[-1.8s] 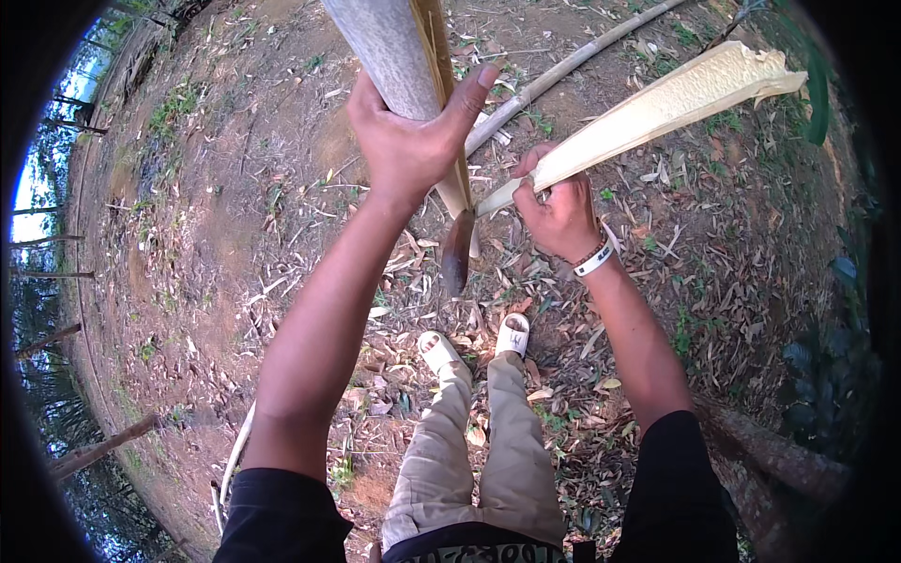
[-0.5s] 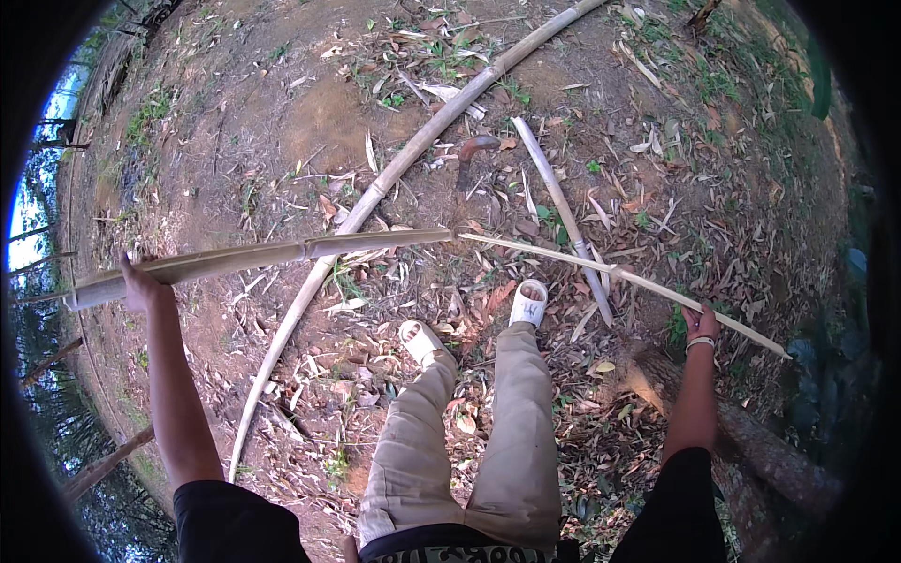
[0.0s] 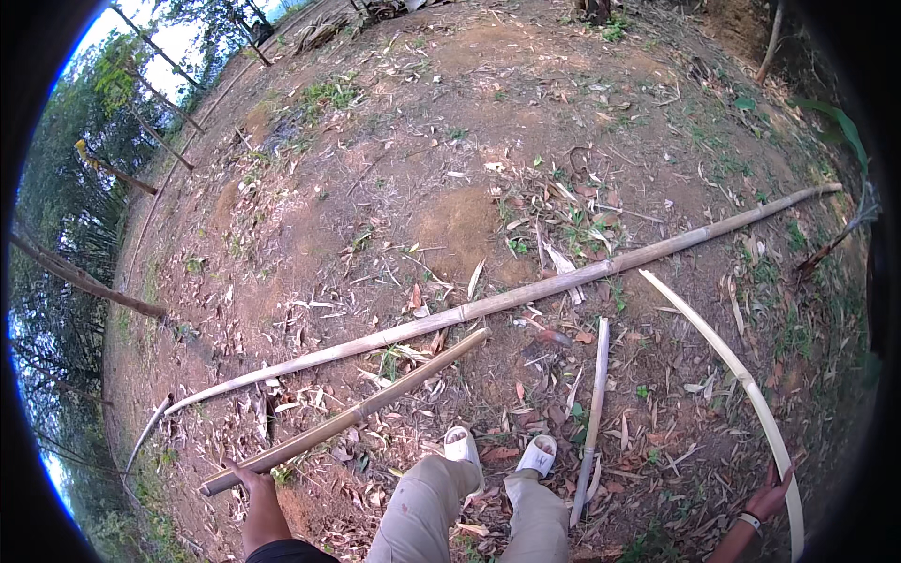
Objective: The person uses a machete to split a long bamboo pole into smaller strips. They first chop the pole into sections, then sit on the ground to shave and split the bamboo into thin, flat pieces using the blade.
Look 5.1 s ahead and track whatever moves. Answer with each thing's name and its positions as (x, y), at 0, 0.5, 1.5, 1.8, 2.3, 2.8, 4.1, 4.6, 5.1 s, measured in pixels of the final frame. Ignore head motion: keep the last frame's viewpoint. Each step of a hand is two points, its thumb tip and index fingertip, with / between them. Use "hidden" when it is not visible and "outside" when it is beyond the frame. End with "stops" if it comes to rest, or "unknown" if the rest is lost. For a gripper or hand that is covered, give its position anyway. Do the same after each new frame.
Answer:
machete with dark blade and brown handle: (539, 331) (539, 331) (547, 361) (545, 379) (555, 379) (583, 404) (659, 168) (623, 89) (412, 71)
wide hollow split bamboo piece: (352, 414) (418, 421) (451, 452) (440, 455) (396, 419) (355, 342) (451, 348) (513, 292) (480, 323)
narrow pale bamboo strip: (746, 380) (561, 219) (559, 295) stops
left hand: (222, 460)/(241, 466) (432, 409)/(426, 397) (387, 483)/(393, 488) (372, 484)/(377, 483) (310, 444)/(311, 436) (381, 355)/(359, 327) outside (544, 18)/(496, 63) (263, 140)/(291, 141)
right hand: (794, 465)/(789, 459) (671, 266)/(665, 257) (579, 348)/(587, 339) (583, 392)/(598, 375) (575, 408)/(585, 397) (592, 437)/(594, 437) (754, 384)/(759, 343) (809, 214)/(813, 188) (733, 120)/(716, 57)

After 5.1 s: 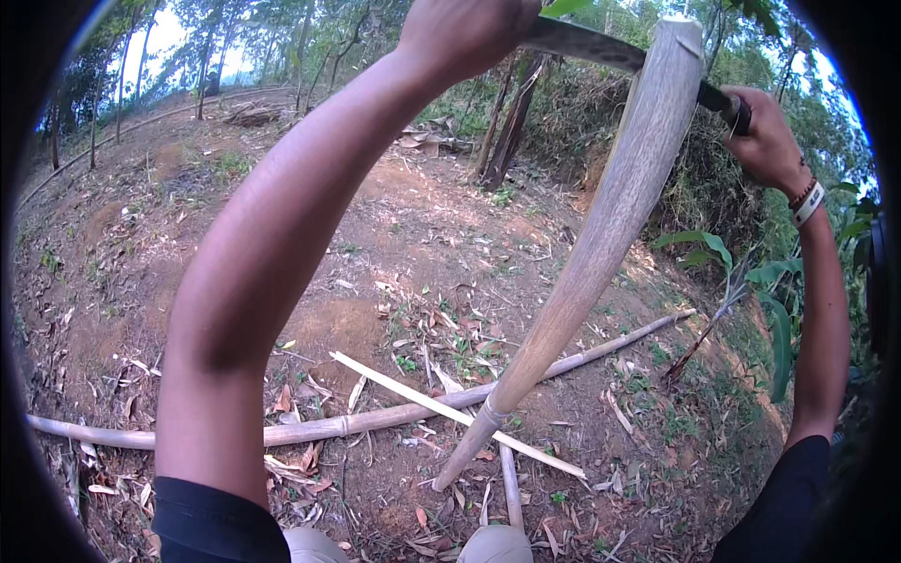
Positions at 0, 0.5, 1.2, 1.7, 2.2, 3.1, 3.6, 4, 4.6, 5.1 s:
machete with dark blade and brown handle: (633, 61) (686, 118) (628, 246) (602, 269) (594, 223) (552, 381) (558, 402) (547, 387) (563, 374) (482, 463)
wide hollow split bamboo piece: (577, 289) (664, 158) (655, 214) (667, 62) (742, 123) (542, 404) (546, 427) (540, 412) (544, 412) (544, 398)
narrow pale bamboo strip: hidden hidden (668, 288) hidden hidden (623, 308) (658, 287) (612, 313) (631, 290) (568, 340)
left hand: (563, 6)/(527, 28) (640, 55)/(588, 45) (589, 192)/(549, 195) (700, 144)/(637, 103) (747, 199)/(698, 127) (523, 360)/(493, 371) (513, 407)/(507, 391) (501, 383)/(499, 376) (523, 371)/(509, 367) (447, 454)/(444, 447)
right hand: (729, 134)/(723, 112) (743, 194)/(739, 180) (733, 290)/(722, 273) (722, 293)/(720, 280) (728, 293)/(715, 271) (610, 377)/(619, 371) (598, 445)/(614, 434) (591, 415)/(609, 412) (608, 417)/(625, 408) (528, 487)/(547, 477)

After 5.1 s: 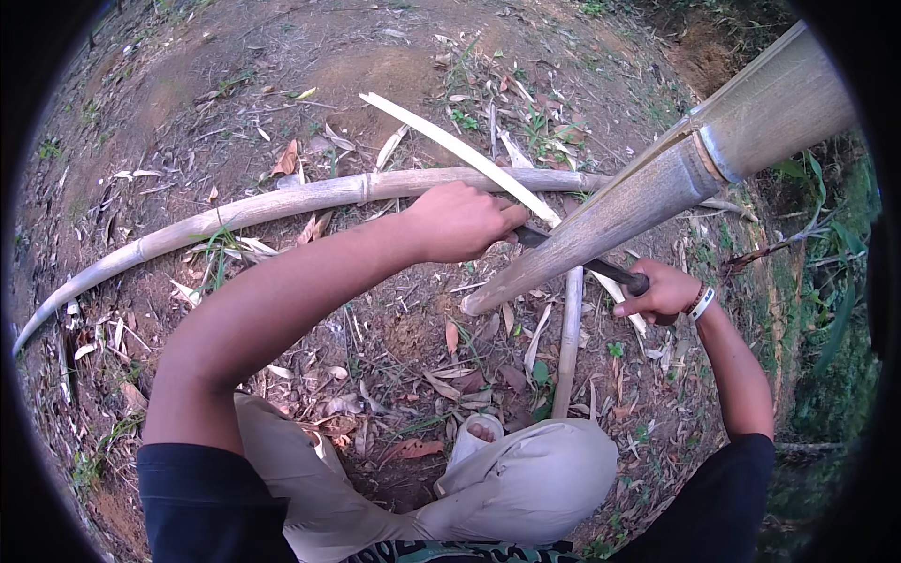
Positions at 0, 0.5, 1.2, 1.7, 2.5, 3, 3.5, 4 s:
machete with dark blade and brown handle: (563, 253) (568, 249) (495, 289) (495, 249) (483, 288) (498, 321) (576, 397) (594, 405)
wide hollow split bamboo piece: (704, 158) (716, 201) (698, 199) (602, 181) (603, 146) (438, 37) (499, 77) (533, 45)
narrow pale bamboo strip: (690, 121) (684, 142) (698, 156) (637, 165) (571, 252) stops
short grey bamboo section: (567, 359) (567, 359) (567, 359) (567, 359) (567, 359) (567, 359) (602, 480) (637, 446)
left hand: (513, 224)/(509, 210) (504, 233)/(506, 225) (449, 272)/(455, 270) (533, 255)/(521, 219) (504, 246)/(497, 229) (405, 166)/(385, 148) (419, 205)/(389, 174) (392, 170)/(377, 166)
right hand: (617, 313)/(645, 305) (622, 278)/(639, 277) (542, 327)/(554, 322) (553, 314)/(559, 306) (515, 329)/(516, 326) (497, 362)/(501, 360) (540, 423)/(557, 425) (583, 442)/(589, 442)

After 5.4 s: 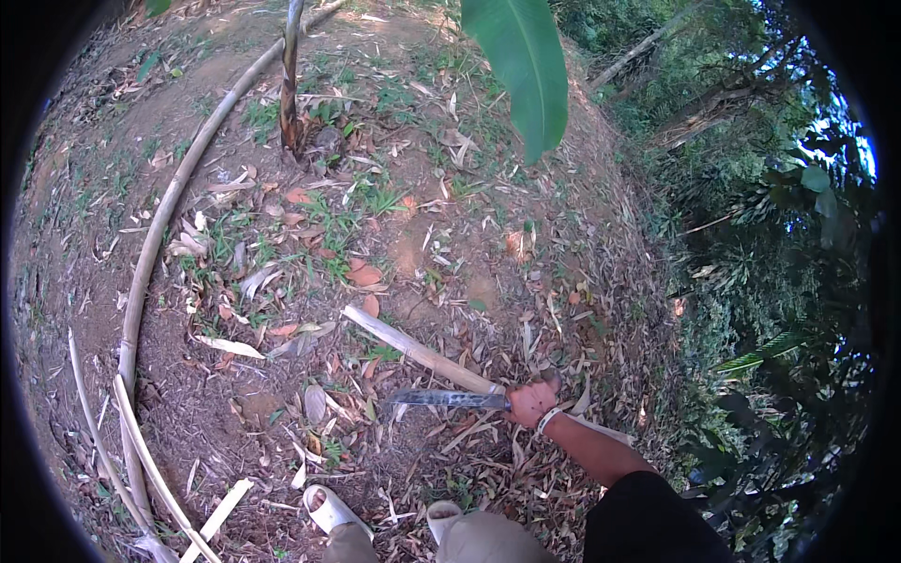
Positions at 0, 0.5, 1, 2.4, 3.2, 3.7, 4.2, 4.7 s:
machete with dark blade and brown handle: (472, 401) (515, 317) (415, 299) (433, 293) (427, 443) (403, 400) (422, 435) (418, 425)
wide hollow split bamboo piece: (101, 450) (189, 402) (261, 373) (410, 425) (418, 427) (423, 426) (421, 436) (414, 428)
short grey bamboo section: (486, 387) (504, 309) (478, 303) (446, 267) stops
left hand: outside outside (342, 498)/(332, 499) (439, 419)/(410, 422) (463, 440)/(446, 441) (473, 449)/(457, 446) (473, 452)/(454, 449) (469, 455)/(449, 449)
right hand: (508, 411)/(516, 397) (538, 330)/(544, 321) (443, 293)/(440, 284) (453, 301)/(460, 292) (448, 420)/(448, 401) (433, 397)/(435, 381) (438, 407)/(440, 390) (435, 401)/(434, 382)

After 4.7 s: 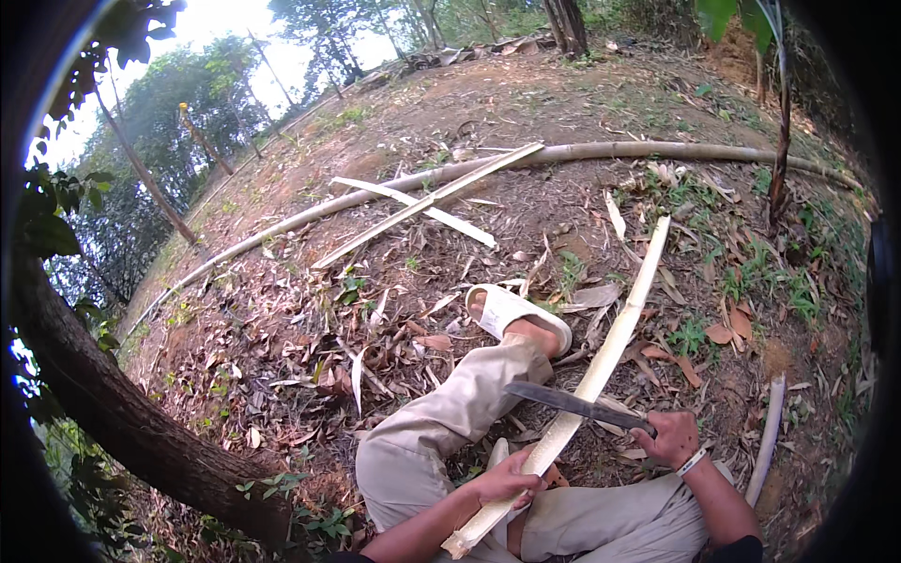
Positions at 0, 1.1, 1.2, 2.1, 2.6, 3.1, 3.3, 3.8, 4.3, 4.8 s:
machete with dark blade and brown handle: (591, 411) (636, 341) (663, 333) (592, 366) (567, 387) (565, 414) (629, 331) (526, 414) (553, 405) (592, 358)
wide hollow split bamboo piece: (595, 377) (565, 428) (598, 431) (594, 363) (575, 371) (574, 388) (579, 381) (574, 385) (578, 384) (582, 385)
left hand: (542, 486)/(552, 459) (551, 532)/(560, 474) (560, 534)/(570, 479) (576, 446)/(575, 423) (557, 451)/(560, 419) (532, 481)/(540, 448) (536, 475)/(541, 451) (538, 474)/(538, 458) (534, 474)/(536, 459) (541, 470)/(541, 457)
right hand: (634, 424)/(658, 424) (724, 415)/(760, 411) (735, 405)/(769, 405) (624, 392)/(649, 401) (616, 412)/(640, 410) (616, 428)/(636, 427) (654, 364)/(660, 368) (584, 434)/(612, 434) (602, 432)/(628, 438) (630, 389)/(650, 398)

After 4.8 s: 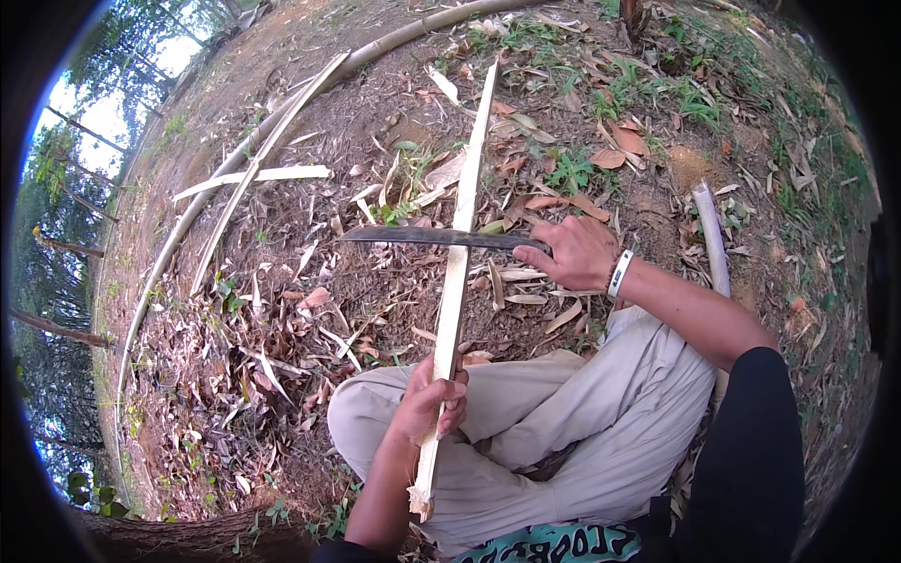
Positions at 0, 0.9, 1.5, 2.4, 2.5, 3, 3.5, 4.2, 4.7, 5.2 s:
machete with dark blade and brown handle: (458, 238) (455, 281) (516, 148) (599, 135) (609, 135) (445, 285) (436, 366) (447, 303) (489, 210) (460, 246)
wide hollow split bamboo piece: (456, 274) (450, 287) (456, 277) (448, 242) (472, 240) (476, 237) (468, 251) (470, 250) (486, 254) (469, 251)
left hand: (458, 391)/(453, 374) (460, 405)/(458, 378) (459, 409)/(453, 387) (459, 341)/(445, 312) (423, 274)/(470, 282) (454, 375)/(472, 370) (461, 374)/(474, 376) (460, 389)/(472, 390) (473, 395)/(483, 401) (459, 396)/(470, 403)
right hand: (519, 255)/(552, 254) (525, 260)/(550, 249) (549, 185)/(572, 196) (612, 163)/(626, 197) (616, 159)/(632, 189) (543, 294)/(548, 282) (533, 327)/(538, 311) (540, 282)/(541, 271) (566, 215)/(568, 206) (548, 244)/(546, 236)

